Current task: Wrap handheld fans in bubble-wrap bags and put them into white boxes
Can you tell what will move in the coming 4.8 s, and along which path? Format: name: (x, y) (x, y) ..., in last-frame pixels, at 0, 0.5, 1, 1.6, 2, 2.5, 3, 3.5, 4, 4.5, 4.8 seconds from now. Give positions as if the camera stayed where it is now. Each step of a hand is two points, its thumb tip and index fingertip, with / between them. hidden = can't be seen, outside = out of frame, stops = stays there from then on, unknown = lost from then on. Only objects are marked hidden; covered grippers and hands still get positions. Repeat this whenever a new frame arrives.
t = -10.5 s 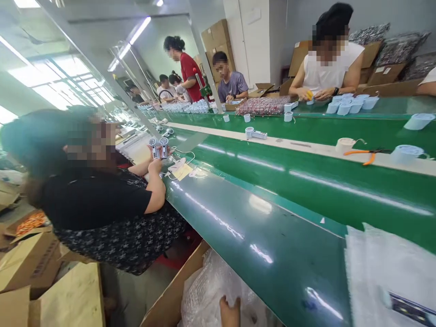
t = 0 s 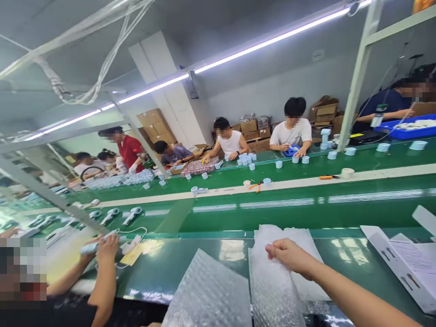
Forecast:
bunch of bubble-wrap bags: (274, 286) (299, 230) (374, 242) (364, 209) (387, 199) (347, 214) (372, 217) (364, 226) (345, 230) (363, 212) (340, 203)
handful of bubble-wrap bags: hidden (250, 252) (308, 226) (358, 237) (353, 237) (347, 238) (331, 219) (325, 206) (316, 210) (307, 213) (347, 224)
right hand: (264, 245)/(271, 260) (318, 209)/(319, 215) (379, 215)/(374, 225) (383, 217)/(363, 214) (409, 179)/(406, 185) (355, 223)/(359, 224) (380, 194)/(386, 198) (343, 218)/(350, 223) (347, 210)/(344, 218) (364, 184)/(368, 195) (351, 193)/(356, 200)

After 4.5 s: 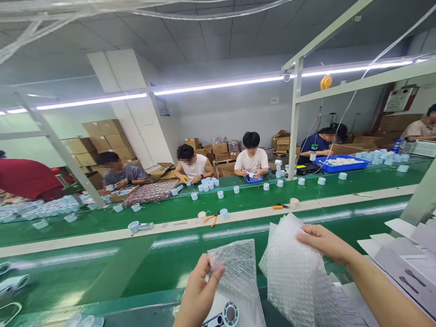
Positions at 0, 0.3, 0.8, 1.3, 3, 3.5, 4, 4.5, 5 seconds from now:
light blue handheld fan: (224, 317) (224, 317) (224, 317) (224, 317) (232, 323) (226, 317) stops
light blue handheld fan: (89, 322) (89, 322) (89, 322) (89, 322) (89, 322) outside (126, 312) outside outside
bunch of bubble-wrap bags: (294, 271) (274, 262) (275, 288) (277, 302) (244, 316) (252, 318) stops
handful of bubble-wrap bags: (236, 282) (265, 310) hidden hidden hidden hidden hidden hidden hidden
left hand: (223, 264)/(220, 268) (246, 301)/(237, 285) (259, 283)/(251, 278) (271, 291)/(247, 232) outside/(230, 316) outside outside outside outside
right hand: (294, 234)/(300, 244) (282, 247)/(288, 253) (275, 273)/(278, 280) (296, 289)/(285, 281) outside/(251, 324) unknown

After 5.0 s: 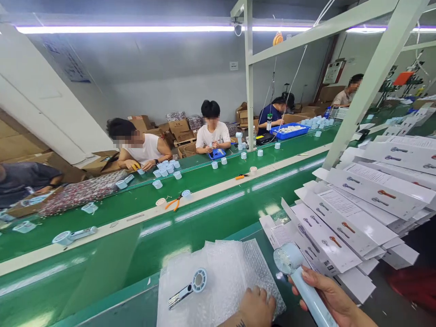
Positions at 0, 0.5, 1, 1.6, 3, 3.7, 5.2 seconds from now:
light blue handheld fan: (302, 282) (293, 294) (273, 300) (274, 289) (213, 256) (241, 254) (224, 202)
clear bubble-wrap bag: (261, 275) (258, 283) (255, 273) (247, 259) (207, 257) (242, 252) (224, 201)
white fan box: (276, 235) (276, 235) (276, 235) (276, 235) (272, 242) (244, 272) (233, 199)
left hand: (272, 317)/(270, 305) (253, 278)/(258, 274) (245, 275)/(252, 275) (252, 300)/(262, 284) (197, 242)/(189, 245) (225, 253)/(236, 245) outside
right hand: (297, 274)/(292, 273) (300, 295)/(283, 283) (274, 298)/(264, 287) (268, 276)/(273, 283) (262, 226)/(258, 227) (241, 277)/(241, 259) unknown

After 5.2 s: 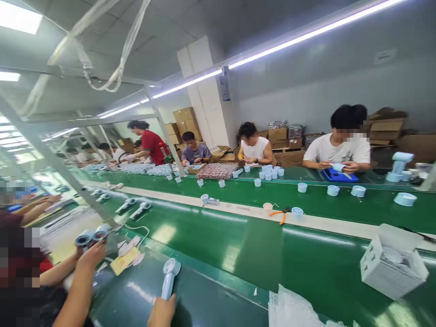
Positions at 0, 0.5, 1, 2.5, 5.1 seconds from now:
light blue handheld fan: (168, 279) (330, 287) hidden hidden hidden
left hand: (176, 284)/(174, 290) outside unknown

